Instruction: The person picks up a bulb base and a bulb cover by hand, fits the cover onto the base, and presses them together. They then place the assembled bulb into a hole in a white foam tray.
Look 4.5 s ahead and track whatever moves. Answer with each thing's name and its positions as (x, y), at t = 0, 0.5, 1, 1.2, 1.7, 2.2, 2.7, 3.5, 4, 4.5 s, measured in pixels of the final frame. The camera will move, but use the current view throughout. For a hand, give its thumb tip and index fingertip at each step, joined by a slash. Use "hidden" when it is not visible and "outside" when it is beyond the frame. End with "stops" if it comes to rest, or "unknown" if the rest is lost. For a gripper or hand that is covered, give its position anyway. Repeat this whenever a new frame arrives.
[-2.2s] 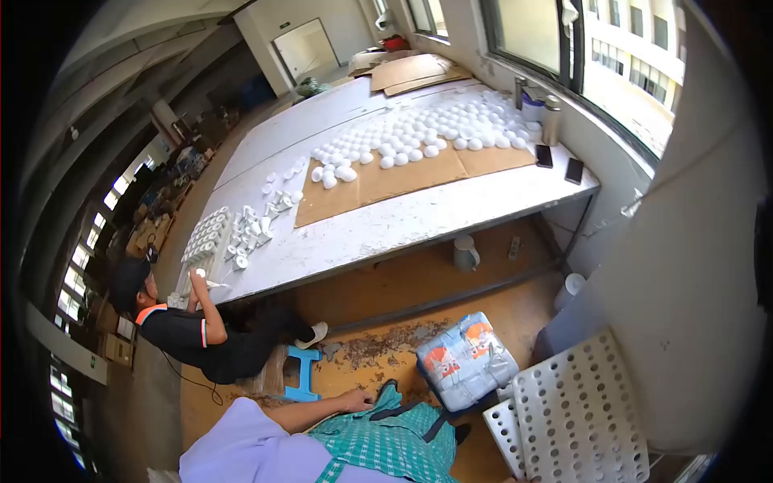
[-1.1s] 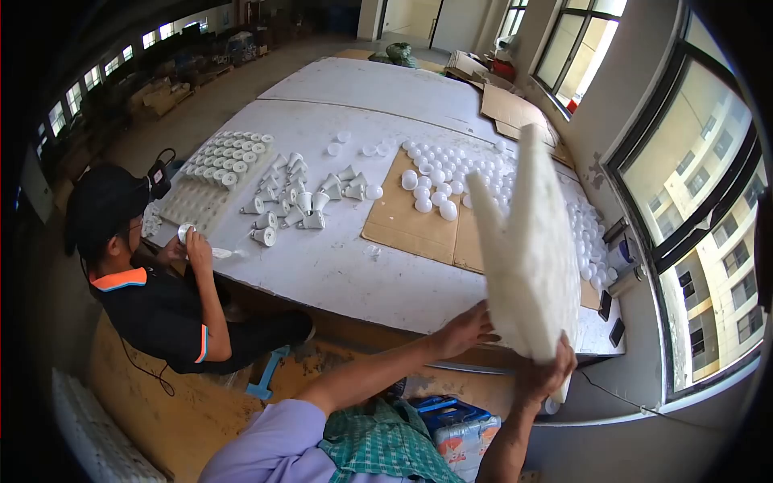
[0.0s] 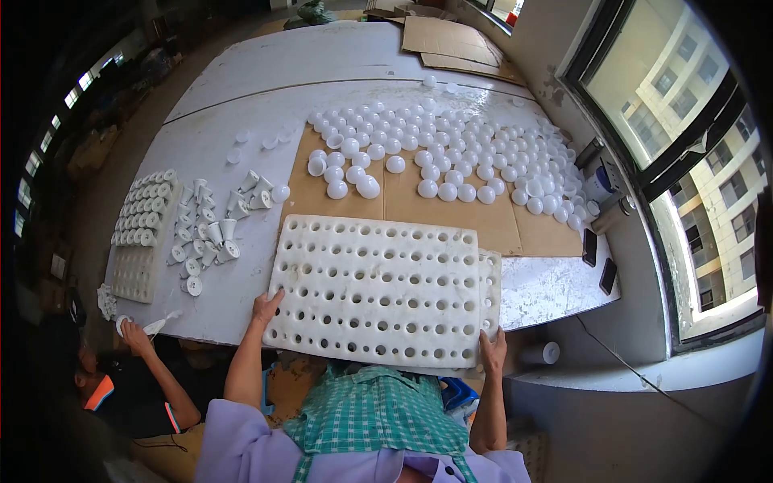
stacked white foam trays: (377, 291) (363, 266) (363, 270) (364, 269) (368, 263) stops
translucent white bulb cover: hidden hidden hidden hidden hidden (592, 202) (594, 204) (537, 209) (527, 211) (527, 211)
left hand: (279, 292)/(277, 294) (273, 277)/(266, 278) (276, 276)/(269, 275) (278, 275)/(266, 266) (446, 250)/(442, 230) (448, 233)/(446, 215) (441, 238)/(440, 218) (444, 236)/(441, 218) (445, 237)/(440, 219) (439, 243)/(435, 226)
right hand: (483, 331)/(493, 324) (449, 290)/(459, 278) (444, 300)/(458, 288) (446, 303)/(462, 290) (522, 275)/(540, 266) (591, 208)/(597, 200) (591, 212)/(593, 208) (543, 216)/(544, 208) (564, 160)/(572, 147) (561, 162)/(564, 152)

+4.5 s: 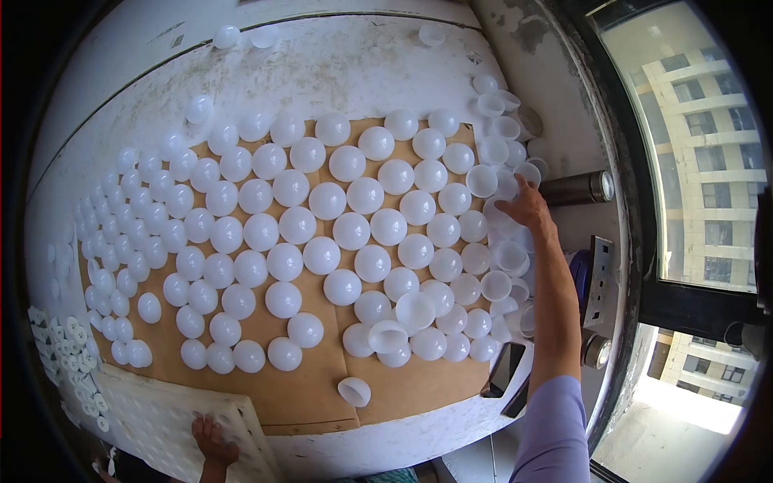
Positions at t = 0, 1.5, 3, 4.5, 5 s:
translucent white bulb cover: (505, 128) (489, 120) (145, 348) (160, 334) (160, 334)
translucent white bulb cover: hidden hidden hidden (504, 157) (509, 181)
right hand: (501, 207)/(518, 175) (487, 138)/(490, 104) (160, 355)/(158, 351) (501, 175)/(512, 142) (512, 189)/(505, 172)

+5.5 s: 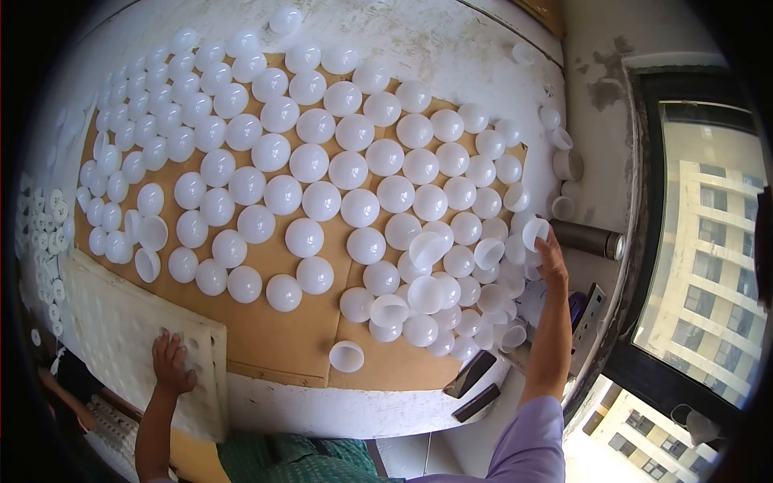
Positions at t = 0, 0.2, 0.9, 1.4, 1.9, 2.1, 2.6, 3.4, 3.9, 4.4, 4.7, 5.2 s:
translucent white bulb cover: (536, 234) (539, 250) (193, 257) (220, 279) stops
translucent white bulb cover: hidden hidden hidden hidden (526, 242) (541, 221) (543, 225) (279, 265) (284, 291) stops
translucent white bulb cover: hidden hidden hidden hidden hidden hidden hidden hidden hidden (529, 266) (530, 258) (259, 239)
right hand: (535, 243)/(535, 220) (536, 258)/(534, 224) (196, 304)/(190, 244) (526, 248)/(560, 238) (527, 248)/(548, 222) (532, 247)/(538, 227) (545, 244)/(544, 233) (315, 285)/(300, 272) (516, 263)/(535, 240) (512, 296)/(515, 275) (517, 282)/(525, 268) (279, 273)/(265, 240)

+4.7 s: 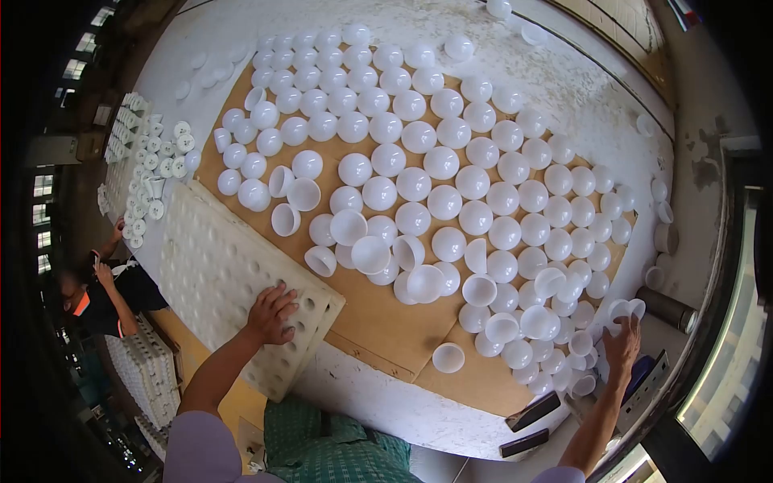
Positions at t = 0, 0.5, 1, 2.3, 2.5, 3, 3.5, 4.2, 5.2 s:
translucent white bulb cover: (621, 314) (420, 232) (434, 222) stops
translucent white bulb cover: hidden hidden hidden (674, 271) (674, 271) (659, 252) (656, 236) (529, 217) (529, 217)
right hand: (606, 333)/(616, 321) (435, 266)/(435, 234) (579, 374)/(589, 342) (627, 281)/(642, 266) (652, 279)/(667, 266) (656, 259)/(670, 266) (644, 249)/(650, 254) (614, 242)/(625, 234) (649, 198)/(663, 205)

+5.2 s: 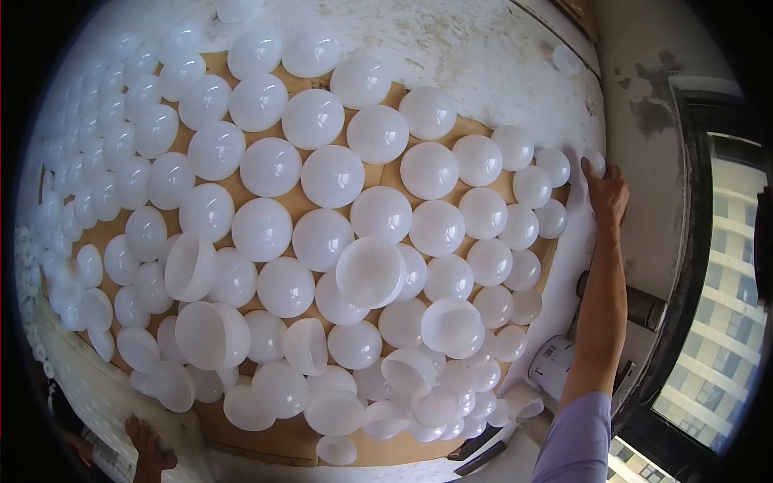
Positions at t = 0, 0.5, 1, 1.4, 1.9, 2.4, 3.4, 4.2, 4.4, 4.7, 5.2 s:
stacked white foam trays: (121, 417) (121, 417) (121, 417) (121, 417) (121, 417) (121, 417) (121, 417) (121, 417) (99, 397) (124, 371) (118, 380)
translucent white bulb cover: hidden hidden hidden (506, 426) (506, 426) (496, 428) outside hidden hidden outside outside
translucent white bulb cover: (593, 164) (573, 456) outside (225, 468) outside outside outside hidden hidden hidden hidden
left hand: (167, 450)/(152, 431) (169, 449)/(154, 433) (165, 451)/(153, 439) (167, 451)/(155, 439) (168, 452)/(155, 439) (167, 450)/(155, 439) outside unknown
right hand: (588, 162)/(607, 166) (634, 423)/(548, 387) outside (246, 475)/(237, 465) (521, 429)/(532, 420) (479, 435)/(489, 432) outside unknown

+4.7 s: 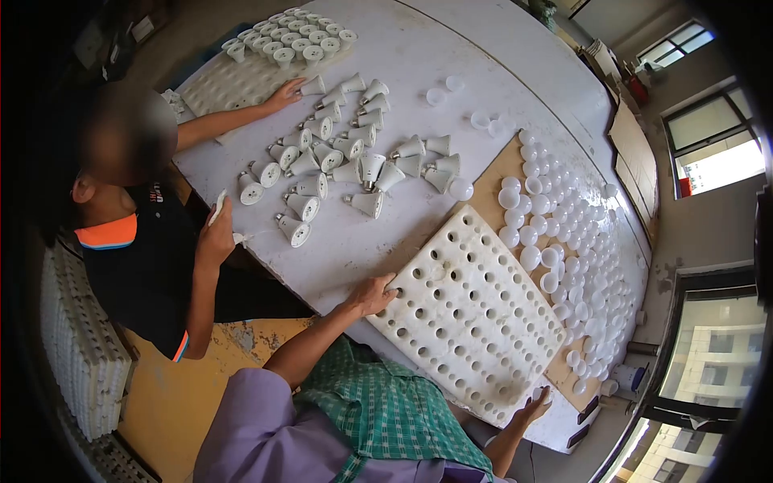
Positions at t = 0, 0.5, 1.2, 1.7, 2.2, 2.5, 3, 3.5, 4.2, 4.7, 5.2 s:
stacked white foam trays: (469, 312) (469, 313) (464, 310) (474, 311) (482, 319) (488, 322) (507, 335) (502, 328) stops
white LED bulb base: (295, 231) (295, 231) (295, 231) (295, 231) (295, 231) (295, 231) (295, 231) (295, 231) (322, 262) (437, 342) (452, 365)
translucent white bulb cover: (542, 395) (534, 397) (529, 396) (528, 390) (529, 394) (528, 394) (586, 420) (534, 369) (514, 368) (496, 362) (491, 368)
left hand: (396, 294)/(390, 276) (404, 275)/(406, 265) (389, 280)/(381, 280) (383, 276)/(373, 278) (375, 274)/(371, 274) (381, 276)/(373, 280) (388, 284)/(386, 285) (349, 266)/(348, 249) (317, 272)/(322, 247) (440, 373)/(455, 347) (456, 396)/(465, 377)
right hand: (546, 389)/(548, 389) (540, 390)/(543, 393) (540, 394)/(534, 388) (541, 388)/(534, 382) (536, 392)/(534, 387) (537, 393)/(534, 387) (582, 443)/(600, 400) (542, 383)/(541, 347) (516, 393)/(521, 343) (499, 382)/(500, 337) (497, 386)/(489, 345)

